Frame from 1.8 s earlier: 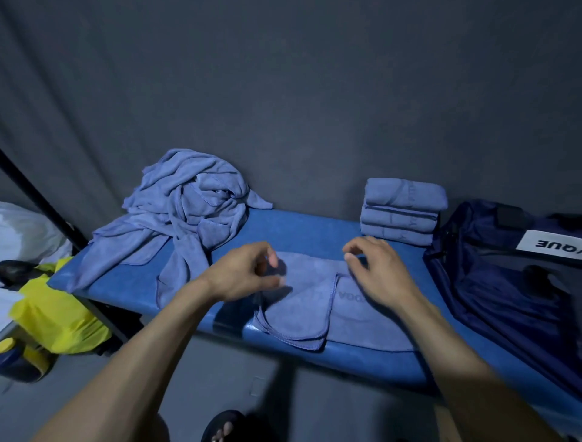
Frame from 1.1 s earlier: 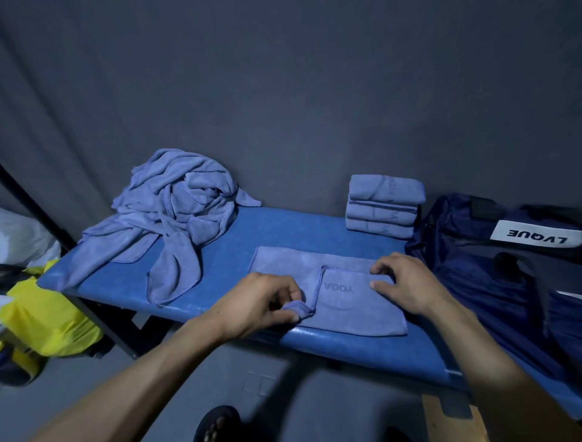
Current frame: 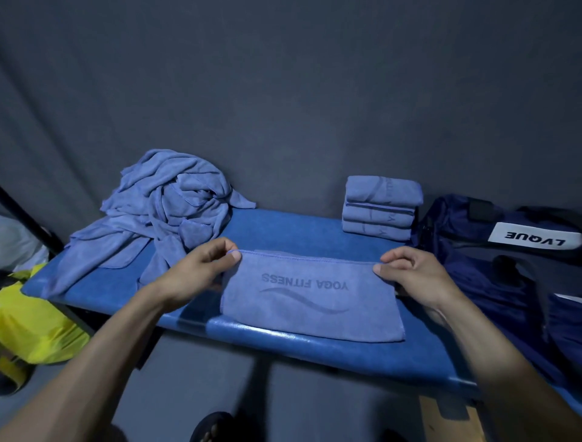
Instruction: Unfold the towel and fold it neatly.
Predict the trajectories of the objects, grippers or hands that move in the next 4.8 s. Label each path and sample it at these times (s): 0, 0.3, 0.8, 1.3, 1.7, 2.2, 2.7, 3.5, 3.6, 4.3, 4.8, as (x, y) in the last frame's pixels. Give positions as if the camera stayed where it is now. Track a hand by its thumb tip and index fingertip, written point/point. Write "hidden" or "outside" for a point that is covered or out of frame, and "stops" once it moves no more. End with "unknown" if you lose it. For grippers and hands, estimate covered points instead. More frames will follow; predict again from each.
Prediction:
blue yoga fitness towel: (312, 296) (313, 293) (312, 312) (314, 305) (320, 291) (318, 290) (320, 290) (316, 289) (310, 288) (311, 279) (300, 311)
left hand: (240, 254)/(235, 263) (242, 274)/(237, 274) (216, 349)/(209, 344) (232, 273)/(222, 289) (255, 249)/(242, 264) (257, 250)/(249, 258) (258, 250)/(254, 256) (262, 238)/(254, 237) (272, 238)/(265, 229) (278, 278)/(262, 275) (245, 210)/(246, 208)
right hand: (373, 270)/(381, 266) (393, 271)/(382, 257) (413, 356)/(416, 350) (393, 284)/(390, 290) (385, 258)/(383, 272) (383, 257)/(386, 271) (387, 258)/(392, 265) (376, 256)/(380, 250) (344, 246)/(346, 235) (305, 219)/(306, 219) (338, 191)/(343, 207)

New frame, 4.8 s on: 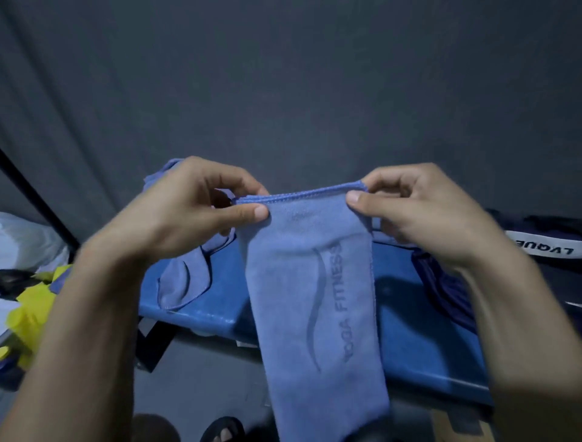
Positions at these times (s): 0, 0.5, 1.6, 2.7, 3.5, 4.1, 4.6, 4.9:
blue yoga fitness towel: (316, 305) (298, 186) (295, 278) (297, 280) (299, 279) (300, 272) stops
left hand: (269, 211)/(269, 209) (270, 212)/(270, 210) (262, 338)/(268, 323) (264, 350)/(277, 315) (266, 322)/(275, 315) (274, 276)/(255, 290) (275, 281)/(258, 291) (268, 282)/(268, 278)
right hand: (352, 195)/(357, 210) (339, 201)/(336, 198) (342, 330)/(333, 333) (338, 334)/(322, 330) (335, 316)/(332, 313) (337, 281)/(347, 301) (336, 283)/(343, 298) (337, 287)/(331, 274)

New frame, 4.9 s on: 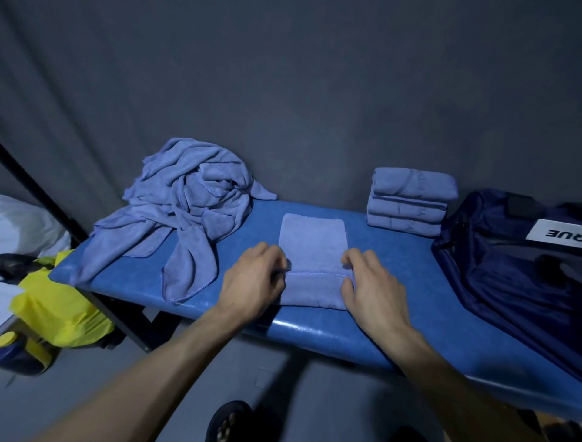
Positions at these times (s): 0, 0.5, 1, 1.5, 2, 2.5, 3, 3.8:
blue yoga fitness towel: (314, 262) (313, 262) (315, 258) (321, 277) (322, 279) (334, 281) (325, 284) (329, 284)
left hand: (279, 273)/(280, 268) (286, 302)/(288, 275) (276, 298)/(290, 276) (286, 282)/(283, 290) (288, 279)/(276, 286) (315, 261)/(327, 258) (343, 243)/(344, 243) (353, 239)/(343, 236)
right hand: (353, 279)/(347, 265) (343, 311)/(339, 283) (355, 296)/(340, 280) (361, 288)/(374, 302) (362, 280)/(367, 285) (352, 279)/(356, 256) (351, 280)/(355, 258) (357, 283)/(351, 259)

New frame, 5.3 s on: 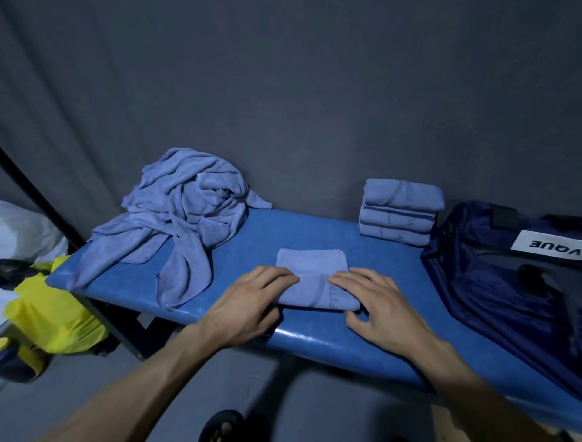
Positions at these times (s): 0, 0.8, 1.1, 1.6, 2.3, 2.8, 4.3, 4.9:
blue yoga fitness towel: (313, 281) (308, 279) (307, 279) (311, 272) (330, 237) (329, 231) (337, 207) (329, 214)
left hand: (275, 307)/(294, 280) (275, 268)/(280, 265) (275, 263)/(274, 271) (299, 250)/(288, 255) (315, 211)/(306, 210) (317, 204)/(316, 212) (320, 198)/(322, 196) (272, 212)/(269, 216)
right hand: (350, 313)/(333, 281) (338, 256)/(353, 282) (332, 255)/(347, 273) (338, 257)/(350, 278) (354, 220)/(346, 225) (352, 212)/(351, 219) (326, 236)/(330, 211) (322, 249)/(318, 229)

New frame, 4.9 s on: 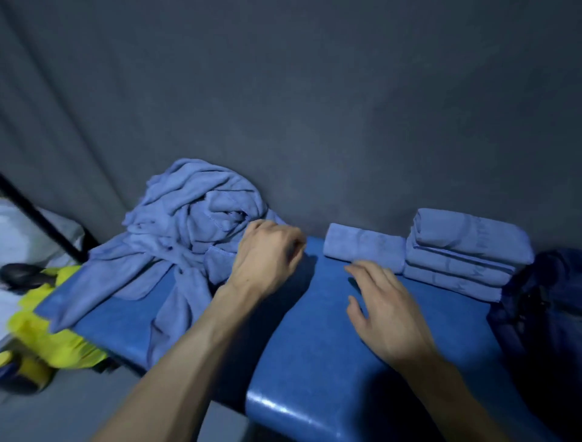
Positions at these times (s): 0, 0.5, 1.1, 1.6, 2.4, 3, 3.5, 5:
blue microfiber towel: hidden (176, 201) (176, 201) (176, 201) (188, 196) (234, 141) (440, 173) outside
crumpled blue towel: (186, 296) (186, 288) (169, 276) (262, 343) (135, 361) stops
left hand: (293, 248)/(290, 252) (201, 301)/(173, 313) (156, 238)/(170, 253) (279, 330)/(273, 343) (184, 216)/(183, 226) (214, 70)/(231, 4) unknown
right hand: (355, 301)/(350, 273) (329, 345)/(325, 312) (351, 379)/(346, 331) (313, 396)/(316, 339) (193, 327)/(185, 289) (199, 305)/(191, 274) (345, 296)/(377, 278) (478, 334)/(483, 339)

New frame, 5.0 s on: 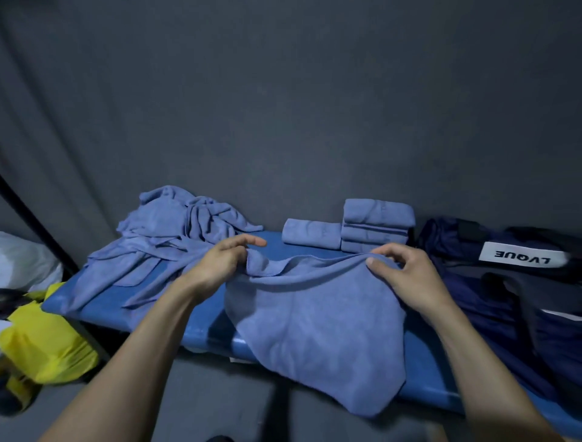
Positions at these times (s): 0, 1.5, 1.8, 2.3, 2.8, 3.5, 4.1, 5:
blue microfiber towel: (323, 319) (283, 285) (289, 279) (299, 278) (291, 326) (293, 319) (298, 322) (298, 316)
left hand: (239, 256)/(264, 249) (223, 213)/(229, 217) (220, 211)/(227, 210) (262, 223)/(268, 199) (294, 256)/(295, 264) (315, 251)/(318, 256) (324, 252)/(324, 255) (318, 239)/(320, 242)
right hand: (369, 261)/(370, 262) (364, 261)/(363, 267) (387, 248)/(377, 248) (389, 247)/(384, 242) (389, 257)/(376, 254) (327, 252)/(325, 241) (329, 234)/(322, 250) (334, 242)/(328, 236)

